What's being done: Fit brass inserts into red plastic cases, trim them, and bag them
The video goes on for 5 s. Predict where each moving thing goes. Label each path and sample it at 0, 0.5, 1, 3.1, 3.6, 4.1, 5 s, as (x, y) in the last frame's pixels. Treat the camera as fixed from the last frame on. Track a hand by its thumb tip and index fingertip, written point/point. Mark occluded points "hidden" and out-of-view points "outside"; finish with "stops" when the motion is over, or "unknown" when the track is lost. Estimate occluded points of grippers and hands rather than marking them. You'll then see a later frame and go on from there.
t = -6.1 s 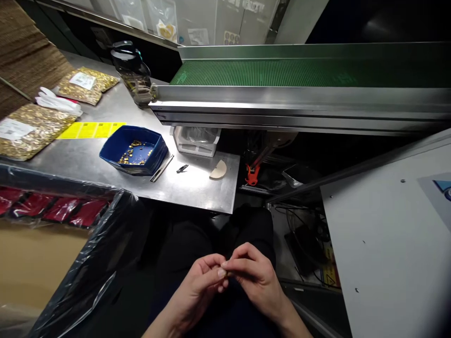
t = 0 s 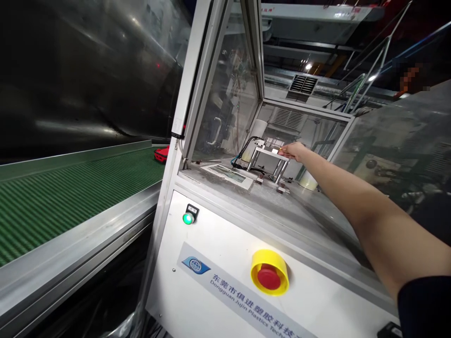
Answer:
red and black plastic case: (162, 154) (162, 154) (162, 154) (151, 164) (100, 313) hidden hidden

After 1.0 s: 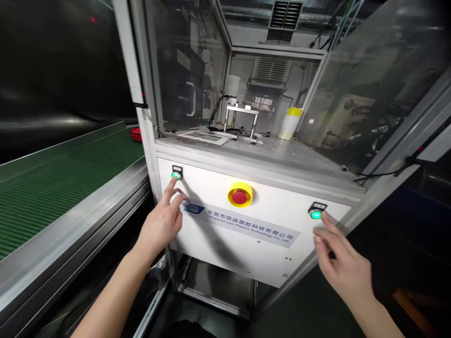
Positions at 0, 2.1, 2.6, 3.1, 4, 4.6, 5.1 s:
red and black plastic case: (136, 134) (128, 146) (127, 242) hidden hidden hidden hidden
left hand: (178, 209)/(188, 201) outside outside unknown
right hand: (319, 239)/(314, 232) (123, 151)/(137, 143) unknown

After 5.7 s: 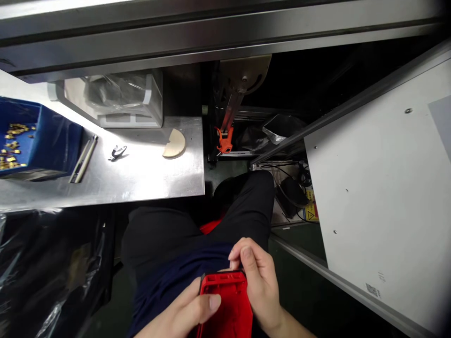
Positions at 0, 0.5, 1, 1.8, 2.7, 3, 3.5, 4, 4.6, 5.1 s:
red and black plastic case: (226, 306) (226, 315) (223, 319) (220, 309) outside (154, 329) (200, 308) (230, 316) (220, 326) (199, 307)
metal nail clipper: (117, 152) (117, 152) (117, 152) (117, 152) (125, 158) (129, 163) (209, 264) (229, 282) (233, 259) (199, 298)
left hand: (214, 296)/(229, 278) (215, 303)/(229, 290) (212, 305)/(228, 288) (204, 304)/(228, 266) outside/(185, 286) outside/(184, 269) (181, 303)/(207, 253) (230, 333)/(236, 254) (203, 337)/(226, 259) outside/(214, 254)
right hand: (243, 247)/(229, 264) (243, 253)/(228, 268) (240, 261)/(218, 274) (252, 236)/(254, 231) (115, 158)/(119, 156) (122, 163)/(121, 160) (217, 274)/(203, 261) (241, 298)/(232, 283) (242, 275)/(234, 264) (207, 309)/(201, 300)

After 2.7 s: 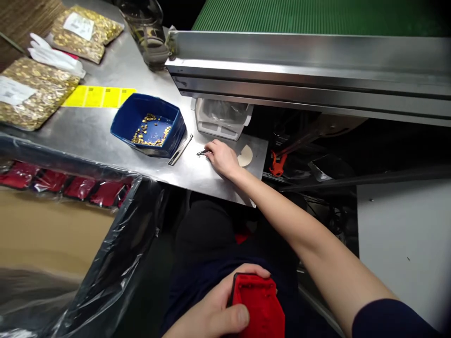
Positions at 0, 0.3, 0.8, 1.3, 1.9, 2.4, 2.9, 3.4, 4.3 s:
red and black plastic case: (257, 307) (253, 298) (280, 300) (310, 319) (304, 323) (279, 299) (283, 301) (295, 317) (299, 325)
metal nail clipper: (204, 152) (207, 157) (284, 266) (304, 290) (308, 271) (275, 292) (281, 281) (283, 286) (282, 286)
left hand: (246, 316)/(266, 276) (236, 305)/(259, 262) (273, 287)/(273, 257) (324, 331)/(299, 268) (301, 322)/(292, 269) (292, 333)/(278, 260) (292, 323)/(278, 258) (296, 319)/(292, 270) (301, 319)/(301, 277)
right hand: (206, 152)/(205, 151) (209, 157)/(207, 154) (294, 278)/(287, 261) (316, 309)/(310, 291) (320, 288)/(315, 276) (286, 304)/(279, 294) (294, 295)/(284, 286) (298, 302)/(285, 289) (302, 303)/(286, 292)

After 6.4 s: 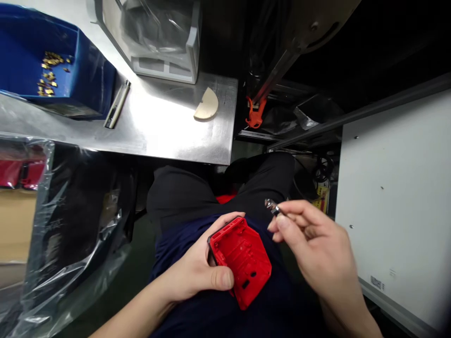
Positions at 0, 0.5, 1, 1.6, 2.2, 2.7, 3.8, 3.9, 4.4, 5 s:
red and black plastic case: (240, 261) (184, 266) (185, 269) (218, 256) (231, 219) (241, 220) (229, 229) (228, 228) stops
metal nail clipper: (275, 209) (171, 129) stops
left hand: (233, 282)/(243, 216) (143, 271)/(203, 211) (146, 311)/(210, 222) (194, 265)/(230, 216) (211, 184)/(228, 180) (228, 197)/(239, 183) (222, 204)/(243, 205) (218, 197)/(238, 201) (225, 213)/(236, 192) (219, 193)/(229, 183)
right hand: (272, 217)/(272, 211) (168, 139)/(172, 132) (180, 194)/(173, 200) (250, 195)/(242, 196) (237, 251)/(236, 245) (242, 236)/(239, 239) (221, 239)/(218, 227) (217, 250)/(216, 222) (230, 231)/(225, 232) (231, 217)/(223, 217)

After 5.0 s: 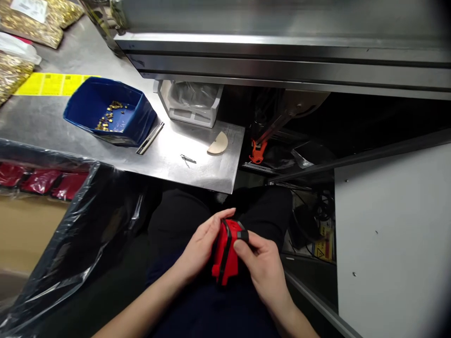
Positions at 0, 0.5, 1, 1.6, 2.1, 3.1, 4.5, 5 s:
red and black plastic case: (228, 251) (230, 236) (233, 243) (162, 275) (175, 276) (205, 285) (185, 268) hidden
beige half-round sponge: (218, 144) (218, 144) (218, 144) (213, 148) (238, 162) (226, 277) (196, 276) (210, 148)
left hand: (224, 219)/(233, 211) (235, 235)/(231, 210) (208, 262)/(215, 203) (147, 241)/(175, 235) (168, 236)/(189, 238) (204, 241)/(215, 248) (187, 231)/(197, 236) unknown
right hand: (233, 242)/(225, 243) (237, 230)/(230, 248) (238, 238)/(228, 240) (218, 156)/(208, 146) (229, 164)/(233, 162) (225, 294)/(228, 293) (198, 277)/(207, 269) (231, 149)/(234, 149)

